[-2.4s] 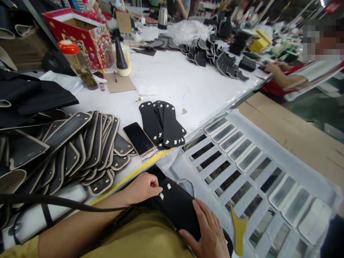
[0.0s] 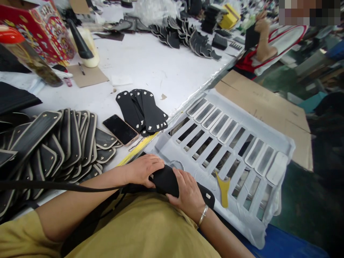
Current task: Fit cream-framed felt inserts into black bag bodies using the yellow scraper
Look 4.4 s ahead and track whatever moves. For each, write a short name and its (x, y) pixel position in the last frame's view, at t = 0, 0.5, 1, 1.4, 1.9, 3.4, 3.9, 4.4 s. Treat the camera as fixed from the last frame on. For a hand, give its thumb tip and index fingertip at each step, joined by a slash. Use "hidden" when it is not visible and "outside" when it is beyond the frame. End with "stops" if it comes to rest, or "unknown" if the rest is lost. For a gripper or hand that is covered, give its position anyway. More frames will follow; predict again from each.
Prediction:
black bag body with metal studs: (169, 182) (169, 180) (170, 180) (177, 183) (182, 188) (185, 191) (181, 189) (178, 192)
left hand: (154, 185)/(162, 171) (154, 187)/(163, 171) (158, 187)/(168, 168) (157, 184)/(171, 166) (168, 191)/(184, 176) (171, 186)/(178, 168) (157, 169)/(159, 162) (168, 196)/(177, 186)
right hand: (171, 193)/(173, 170) (166, 191)/(170, 169) (167, 188)/(171, 169) (183, 201)/(188, 177) (186, 203)/(191, 181) (207, 200)/(206, 190) (209, 200)/(203, 189) (184, 199)/(180, 188)

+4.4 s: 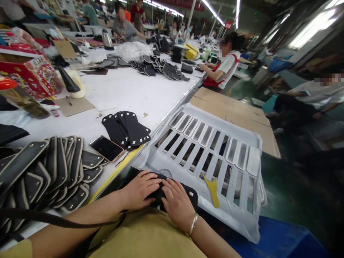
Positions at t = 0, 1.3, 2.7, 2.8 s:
black bag body with metal studs: (161, 192) (163, 197) stops
left hand: (153, 198)/(160, 187) (139, 209)/(145, 202) (140, 177)/(141, 176) (139, 180)/(140, 176)
right hand: (167, 198)/(163, 189) (183, 218)/(175, 211) (193, 202)/(190, 192) (195, 203)/(194, 193)

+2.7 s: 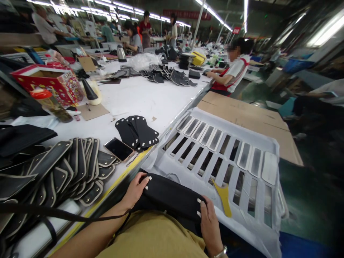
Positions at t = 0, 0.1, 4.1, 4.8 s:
black bag body with metal studs: (172, 201) (170, 200) (150, 174) (141, 168)
cream rectangular frame: hidden hidden (186, 209) (163, 209)
left hand: (148, 177)/(148, 176) (147, 180)/(147, 177) (133, 164)/(139, 146) (122, 156)/(127, 143)
right hand: (200, 205)/(197, 195) (202, 206)/(201, 197) (198, 208)/(191, 212) (153, 172)/(147, 167)

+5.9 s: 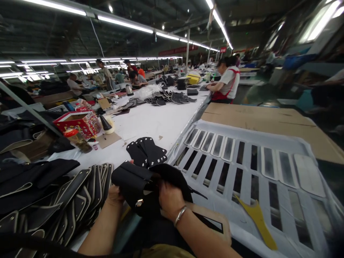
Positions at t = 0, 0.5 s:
right hand: (163, 191)/(158, 182) (147, 226)/(139, 214)

